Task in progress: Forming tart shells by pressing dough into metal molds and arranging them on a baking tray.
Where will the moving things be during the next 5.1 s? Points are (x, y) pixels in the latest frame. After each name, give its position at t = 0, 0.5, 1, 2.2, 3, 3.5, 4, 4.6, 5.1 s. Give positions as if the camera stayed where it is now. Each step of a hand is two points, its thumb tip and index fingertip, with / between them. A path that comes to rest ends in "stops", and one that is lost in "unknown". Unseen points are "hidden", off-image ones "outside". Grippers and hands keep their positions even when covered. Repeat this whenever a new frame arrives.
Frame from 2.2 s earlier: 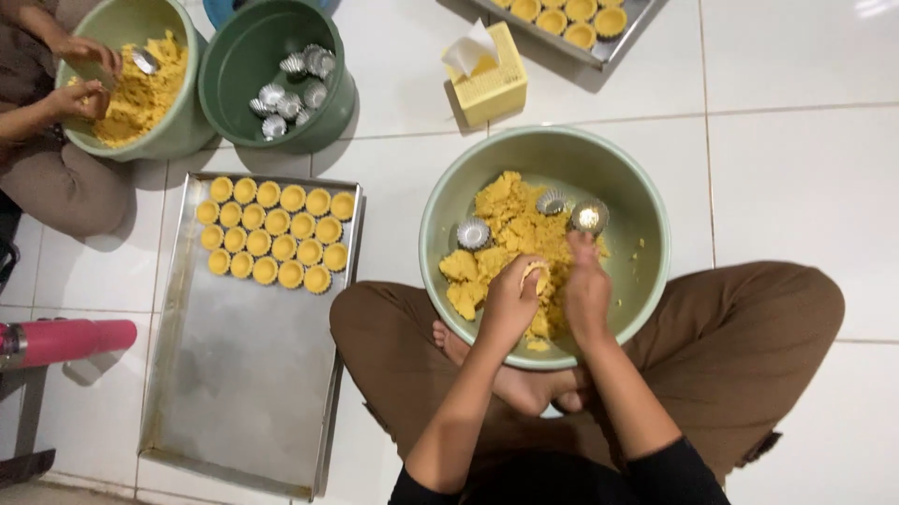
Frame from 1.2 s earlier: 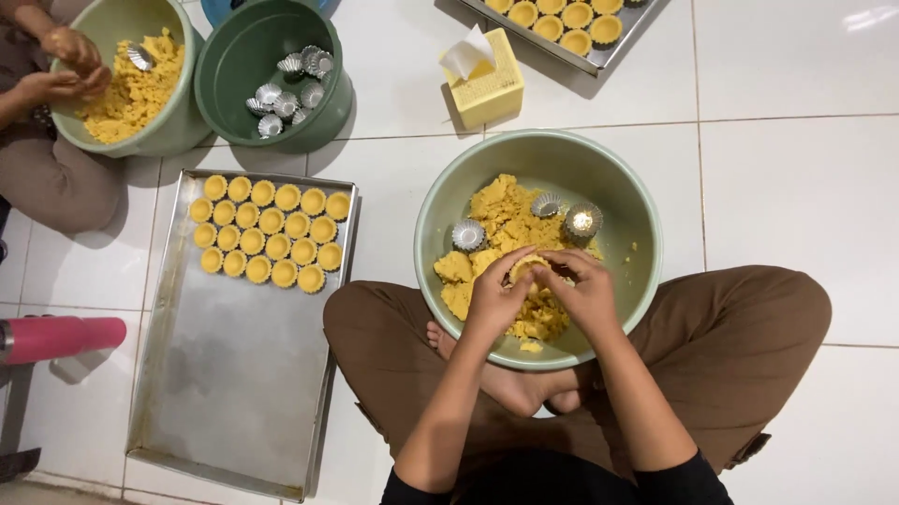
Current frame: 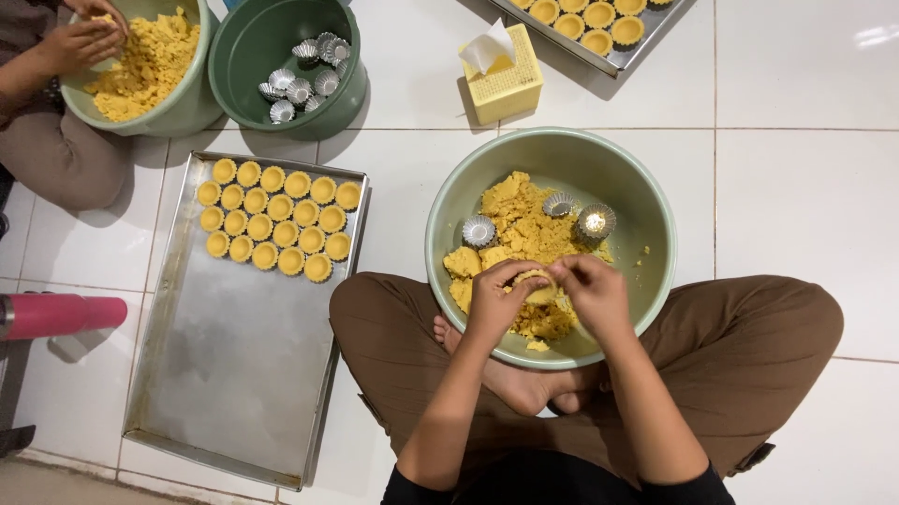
left hand: (539, 276)/(542, 263) (539, 275)/(543, 261) (541, 273)/(541, 260) (545, 277)/(546, 262) (547, 277)/(548, 264) (552, 283)/(551, 266) stops
right hand: (555, 266)/(553, 266) (551, 272)/(550, 263) (562, 269)/(557, 262) (568, 271)/(564, 270) (567, 273)/(560, 270) (566, 269)/(566, 264) (561, 276)/(560, 274) (562, 277)/(562, 270) (574, 275)/(568, 270)

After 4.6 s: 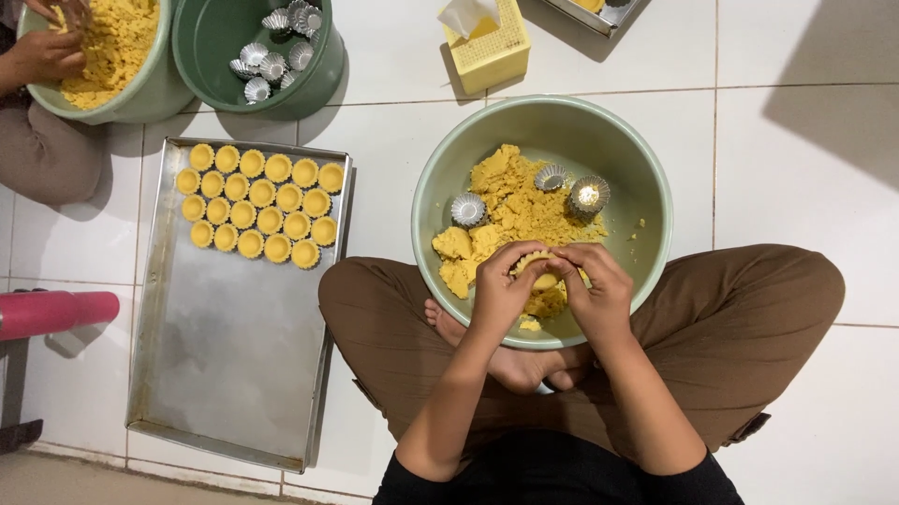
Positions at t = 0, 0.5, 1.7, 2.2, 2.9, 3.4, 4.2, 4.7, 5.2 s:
dough-lined fluted tart mold: (538, 269) (543, 269) (536, 275) (570, 283) (547, 245) (528, 250) (259, 290) (183, 234) (190, 222)
left hand: (546, 262)/(546, 246) (551, 260)/(549, 244) (469, 241)/(536, 247) (542, 247)/(569, 273) (521, 215)/(542, 218) (513, 215)/(515, 228) (226, 289)/(253, 282) (147, 235)/(191, 223) (176, 222)/(192, 212)
right hand: (555, 257)/(555, 249) (568, 253)/(561, 248) (546, 263)/(548, 246) (589, 202)/(521, 221) (595, 208)/(573, 193) (541, 238)/(554, 226) (540, 298)/(555, 229) unknown

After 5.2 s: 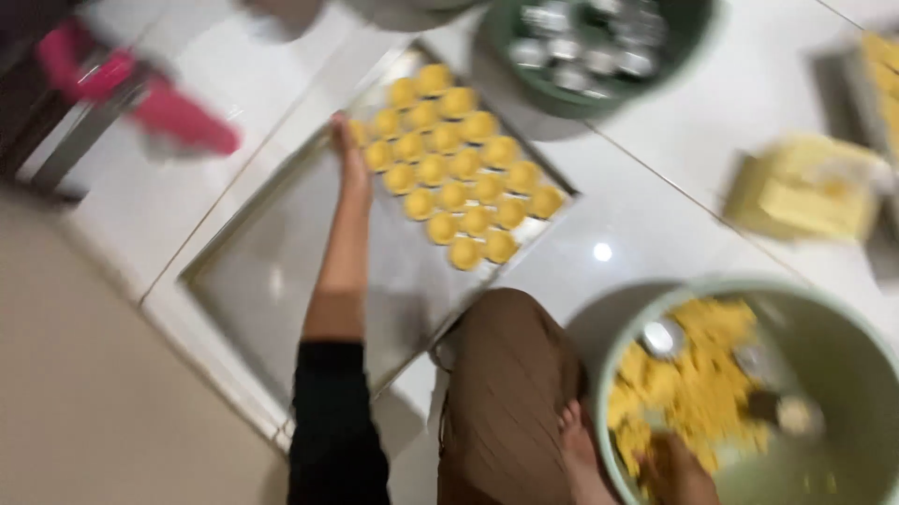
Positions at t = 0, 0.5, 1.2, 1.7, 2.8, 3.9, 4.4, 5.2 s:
dough-lined fluted tart mold: (355, 132) (385, 160) stops
fluted metal tart mold: (753, 359) (753, 359) (796, 341) (719, 344) (710, 379) hidden (777, 416) (801, 425)
lump of yellow dough: hidden hidden hidden hidden (790, 453) hidden (737, 390) (761, 397)
left hand: (339, 122)/(353, 115) (688, 314)/(699, 306) (765, 328)/(774, 325) (705, 305)/(688, 306) (687, 328)/(690, 344) (684, 331)/(716, 354) (748, 349)/(752, 381) (774, 394)/(740, 377)
right hand: (640, 461)/(657, 445) (665, 465)/(662, 454) (701, 479)/(701, 469) (682, 473)/(686, 475) (804, 420)/(789, 424) (743, 401)/(748, 377) (853, 410)/(798, 377) (769, 419)/(769, 409)

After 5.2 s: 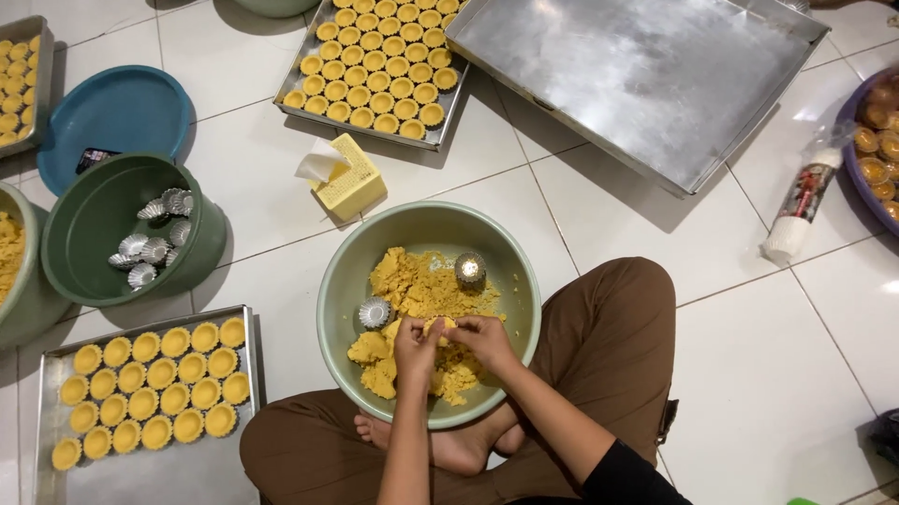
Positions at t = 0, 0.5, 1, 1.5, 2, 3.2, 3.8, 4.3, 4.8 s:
lump of yellow dough: (438, 328) (439, 339) (434, 343) (441, 345) (436, 345) stops
left hand: (441, 320)/(426, 328) (447, 338)/(434, 336) (421, 344)/(419, 344) (432, 339)/(426, 344) (432, 340)/(427, 341) (426, 333)/(422, 336) (423, 334)/(422, 332) (418, 336)/(419, 341) (417, 340)/(418, 334)
right hand: (446, 337)/(449, 330) (449, 343)/(456, 331) (442, 350)/(446, 342) (440, 341)/(442, 339) (441, 342)/(444, 344) (426, 341)/(451, 358) (429, 346)/(440, 351) (437, 346)/(443, 342) (436, 346)/(439, 340)

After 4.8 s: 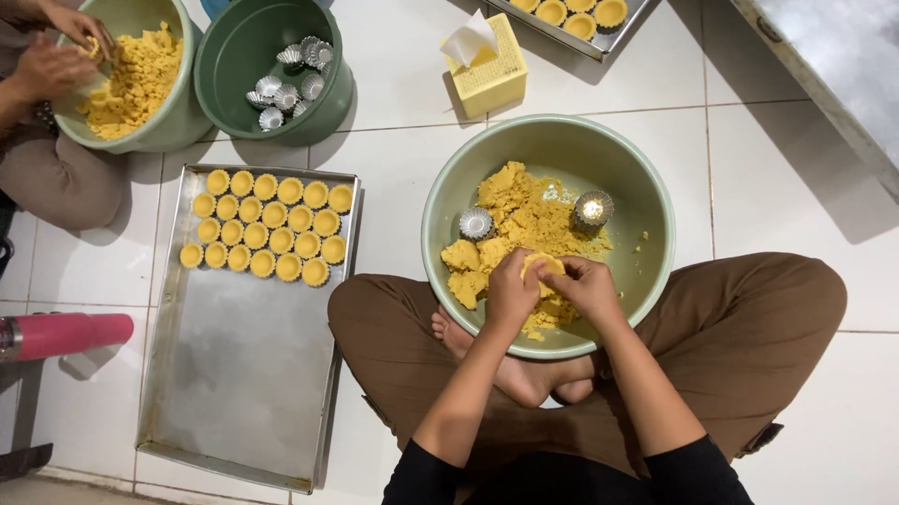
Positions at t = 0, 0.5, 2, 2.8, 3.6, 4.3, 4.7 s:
fluted metal tart mold: (542, 272) (543, 270) (542, 264) (545, 269) (536, 270) (519, 275) (520, 273)
lump of yellow dough: (542, 271) (543, 269) (542, 263) (545, 268) (536, 269) (521, 275) (520, 273)
left hand: (532, 261)/(533, 256) (543, 259)/(538, 257) (543, 258)/(529, 263) (552, 265)/(537, 251) (539, 264)/(529, 262) (530, 274)/(529, 262) (530, 276)/(525, 242)
right hand: (546, 273)/(550, 268) (549, 267)/(551, 264) (548, 268)/(570, 238) (551, 269)/(566, 246) (545, 268)/(562, 246) (545, 253)/(556, 230) (518, 283)/(522, 263)

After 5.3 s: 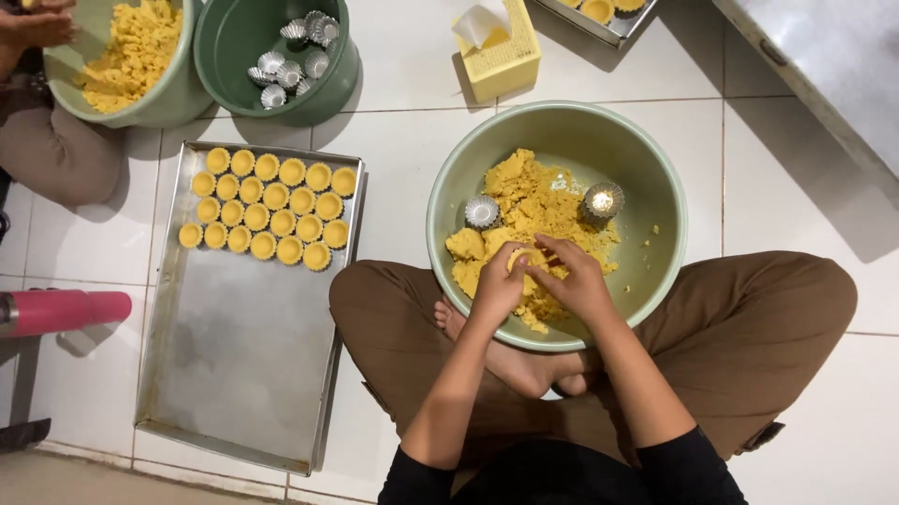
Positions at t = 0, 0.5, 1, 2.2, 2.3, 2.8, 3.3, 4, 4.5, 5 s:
fluted metal tart mold: (524, 264) hidden hidden (521, 265) (527, 266) (533, 267) (535, 263) (533, 271) (534, 271) (536, 281)
lump of yellow dough: (524, 264) hidden hidden (521, 265) (527, 266) (533, 267) (535, 263) (534, 271) (534, 271) (536, 281)
left hand: (520, 255)/(529, 249) (531, 274)/(533, 257) (528, 268)/(526, 257) (529, 265)/(530, 243) (532, 260)/(531, 253) (537, 264)/(536, 254) (538, 265)/(538, 256) (531, 259)/(540, 246) (533, 262)/(541, 242) (542, 275)/(545, 255)
right hand: (532, 268)/(538, 234) (527, 271)/(522, 244) (526, 255)/(515, 239) (526, 267)/(524, 259) (580, 240)/(579, 207) (576, 247)/(574, 206) (554, 247)/(553, 231) (548, 258)/(547, 252) (557, 251)/(564, 238) (552, 271)/(552, 263)

